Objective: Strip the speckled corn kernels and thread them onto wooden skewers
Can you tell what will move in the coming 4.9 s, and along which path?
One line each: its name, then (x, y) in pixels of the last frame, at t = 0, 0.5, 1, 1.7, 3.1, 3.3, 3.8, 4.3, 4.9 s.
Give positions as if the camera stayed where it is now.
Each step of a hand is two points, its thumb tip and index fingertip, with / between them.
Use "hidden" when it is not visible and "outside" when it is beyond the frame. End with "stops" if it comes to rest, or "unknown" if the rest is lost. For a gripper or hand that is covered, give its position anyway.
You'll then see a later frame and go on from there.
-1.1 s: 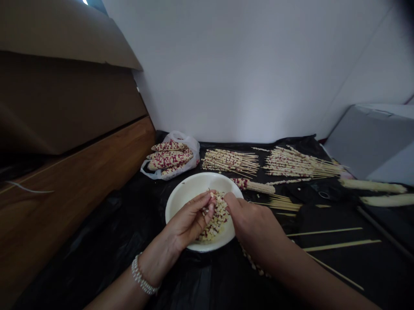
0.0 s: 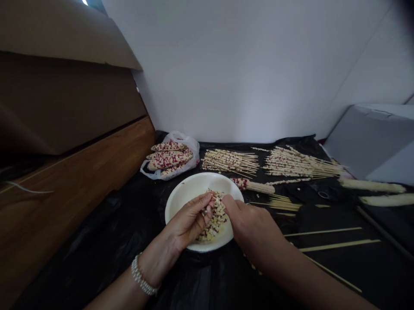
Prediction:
wooden skewer threaded with speckled kernels: (219, 197) (219, 200) (221, 197) (219, 196) (216, 195) (217, 197) (237, 204) (235, 199) (236, 198)
handful of speckled corn kernels: (206, 211) (210, 212) (206, 210) (205, 211) (206, 212) (205, 211) (190, 200) stops
left hand: (210, 197)/(213, 193) (213, 198)/(216, 197) (210, 202)/(212, 194) (211, 199)/(213, 191) (212, 200)/(213, 193) (211, 199)/(211, 194) (192, 187)/(192, 181) stops
right hand: (235, 216)/(226, 213) (233, 214)/(221, 204) (234, 211)/(223, 197) (233, 216)/(221, 204) (233, 215)/(219, 197) (234, 215)/(218, 189) (248, 215)/(237, 196) (252, 208)/(262, 222) (249, 205)/(252, 212)

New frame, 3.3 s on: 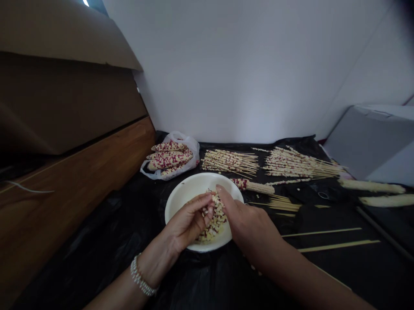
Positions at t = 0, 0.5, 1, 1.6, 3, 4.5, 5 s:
wooden skewer threaded with speckled kernels: (217, 197) (236, 205) (235, 199) (236, 198) (230, 200) (226, 201) (225, 203)
handful of speckled corn kernels: (205, 211) (190, 200) (191, 201) (189, 200) (200, 209) (195, 210) (195, 209)
left hand: (211, 199)/(211, 194) (192, 187)/(192, 181) (192, 188)/(192, 182) (190, 186)/(190, 180) (206, 204)/(209, 191) (201, 195)/(202, 189) (202, 197)/(203, 191)
right hand: (234, 215)/(218, 189) (247, 215)/(237, 196) (252, 208)/(261, 222) (249, 205)/(251, 213) (239, 205)/(233, 204) (242, 209)/(232, 209) (242, 213)/(230, 208)

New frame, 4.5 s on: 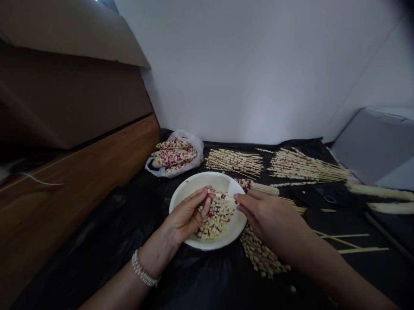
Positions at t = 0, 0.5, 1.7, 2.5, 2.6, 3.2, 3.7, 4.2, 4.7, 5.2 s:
right hand: (248, 208)/(238, 208) (249, 212)/(236, 207) (243, 215)/(230, 203) (247, 207)/(232, 197) (247, 207)/(233, 197) (246, 207)/(233, 197) (246, 207)/(233, 198) (244, 210)/(231, 200) (244, 213)/(232, 203) (243, 211)/(231, 204)

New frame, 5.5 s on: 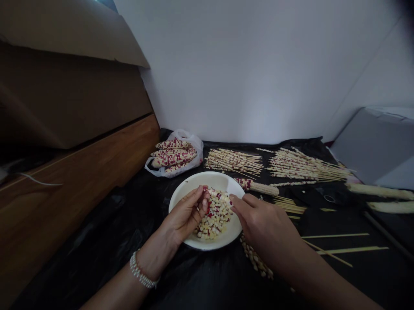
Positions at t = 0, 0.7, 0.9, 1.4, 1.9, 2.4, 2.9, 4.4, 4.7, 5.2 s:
left hand: (203, 191)/(205, 187) (203, 190)/(205, 185) (203, 190)/(205, 186) (204, 191)/(205, 187) (206, 194)/(206, 189) (204, 204)/(209, 188) (205, 192)/(211, 193) stops

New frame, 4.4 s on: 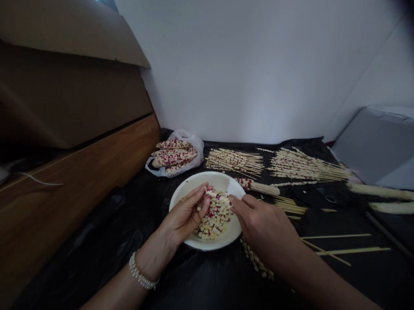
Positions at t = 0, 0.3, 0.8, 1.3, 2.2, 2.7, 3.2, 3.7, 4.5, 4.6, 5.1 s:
wooden skewer threaded with speckled kernels: (226, 199) (227, 199) (226, 198) (225, 199) (239, 179) (236, 141) hidden hidden (245, 145) stops
handful of speckled corn kernels: (199, 208) (199, 208) (198, 208) (199, 208) (194, 197) (185, 190) (191, 194) (193, 193) (204, 193) (206, 194) (208, 197)
left hand: (204, 191)/(206, 184) (204, 192)/(206, 185) (204, 193)/(204, 185) (203, 191)/(204, 186) (198, 182)/(199, 174) (189, 175)/(192, 167) (196, 183)/(198, 174) (199, 183)/(200, 175) (208, 198)/(210, 183) (209, 198)/(210, 183) (212, 205)/(216, 185)
right hand: (241, 212)/(231, 203) (242, 213)/(232, 202) (245, 216)/(231, 206) (244, 216)/(228, 203) (243, 201)/(237, 182) (264, 177)/(258, 184) unknown

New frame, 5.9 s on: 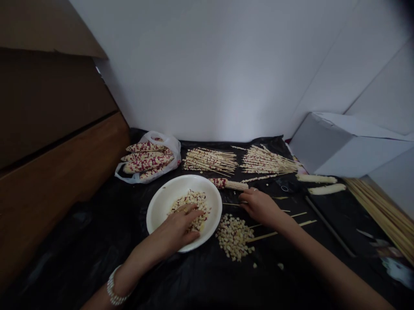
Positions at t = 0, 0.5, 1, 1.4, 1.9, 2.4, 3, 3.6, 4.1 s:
thin bare wooden skewer: (238, 205) (249, 191) (225, 183) (217, 190) (202, 195) stops
handful of speckled corn kernels: hidden hidden (182, 204) (179, 204) (173, 206) stops
left hand: (197, 234)/(205, 214) (201, 214)/(202, 219) (190, 195)/(191, 191) (185, 194)/(185, 189) (182, 191)/(181, 186) (181, 191)/(180, 187) stops
right hand: (242, 203)/(242, 204) (245, 189)/(246, 193) (217, 183)/(210, 184) (209, 191)/(204, 192) (209, 200)/(200, 199) (209, 200)/(200, 200) (209, 202)/(200, 200) stops

